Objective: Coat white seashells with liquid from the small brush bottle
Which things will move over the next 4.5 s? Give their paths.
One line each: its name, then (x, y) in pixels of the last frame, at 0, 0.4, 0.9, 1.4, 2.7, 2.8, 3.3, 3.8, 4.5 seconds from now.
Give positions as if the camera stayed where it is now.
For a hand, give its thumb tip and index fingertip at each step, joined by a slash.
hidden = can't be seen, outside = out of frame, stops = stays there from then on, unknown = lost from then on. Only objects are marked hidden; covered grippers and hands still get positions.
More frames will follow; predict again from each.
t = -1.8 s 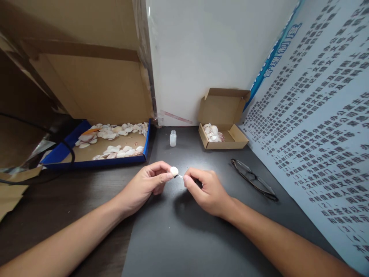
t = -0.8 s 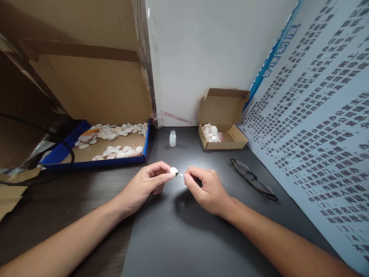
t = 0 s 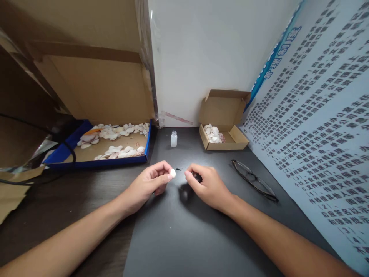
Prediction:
black bottle cap with brush: (190, 174) (190, 174) (189, 178) (188, 177) (186, 182) (188, 175) (188, 179) (191, 175) (190, 180)

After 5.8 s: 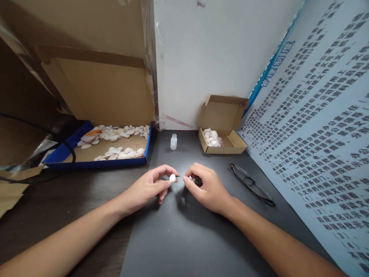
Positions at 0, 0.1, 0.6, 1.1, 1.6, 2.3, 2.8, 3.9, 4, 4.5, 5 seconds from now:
black bottle cap with brush: (190, 179) (189, 182) (188, 183) (188, 181) (187, 184) (187, 183) (190, 180) (185, 186) (185, 186) (186, 185) (187, 181)
left hand: (178, 181)/(178, 178) (177, 181)/(177, 179) (180, 182)/(172, 177) (175, 180)/(171, 176) (176, 180)/(173, 175) (179, 183)/(176, 177) (178, 182)/(173, 179) (177, 185)/(174, 181) stops
right hand: (185, 180)/(186, 183) (184, 182)/(185, 185) (182, 184)/(184, 187) (183, 183)/(185, 186) (182, 187)/(182, 189) (182, 183)/(179, 184) (185, 181)/(183, 183) (181, 186)/(179, 187) (181, 186)/(178, 187) (181, 187)/(178, 188) (183, 184)/(181, 186)

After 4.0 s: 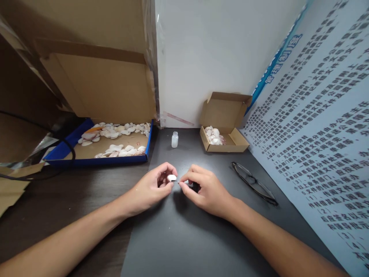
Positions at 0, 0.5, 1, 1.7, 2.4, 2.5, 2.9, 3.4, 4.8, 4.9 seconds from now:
black bottle cap with brush: (187, 184) (187, 183) (189, 179) (188, 181) (189, 181) (190, 180) (187, 182) (191, 176) (190, 180) (190, 180)
right hand: (182, 184)/(180, 185) (182, 185)/(179, 186) (184, 182)/(182, 184) (183, 183)/(182, 185) (184, 183)/(184, 186) (184, 183)/(184, 186) (181, 184)/(180, 188) (186, 178)/(186, 183) (184, 182)/(184, 186) (184, 182)/(183, 187)

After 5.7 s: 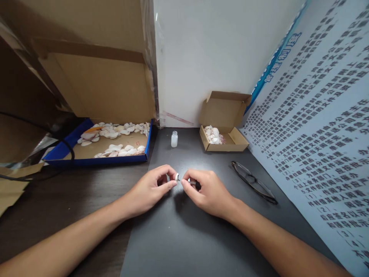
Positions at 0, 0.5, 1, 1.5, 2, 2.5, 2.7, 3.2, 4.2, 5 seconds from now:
right hand: (183, 183)/(185, 189) (185, 178)/(186, 183) (185, 177)/(186, 182) (183, 186)/(184, 190) (183, 184)/(185, 190) (183, 185)/(186, 192) (186, 178)/(187, 184) (187, 176)/(187, 182) (183, 186)/(186, 192) (184, 182)/(185, 189)

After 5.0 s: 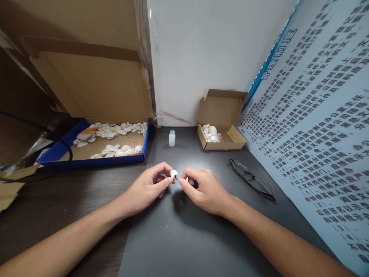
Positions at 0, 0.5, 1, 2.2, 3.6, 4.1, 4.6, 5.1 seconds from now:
left hand: (177, 178)/(174, 179) (177, 177)/(172, 179) (177, 177)/(172, 178) (175, 178)/(172, 171) (178, 178)/(172, 173) stops

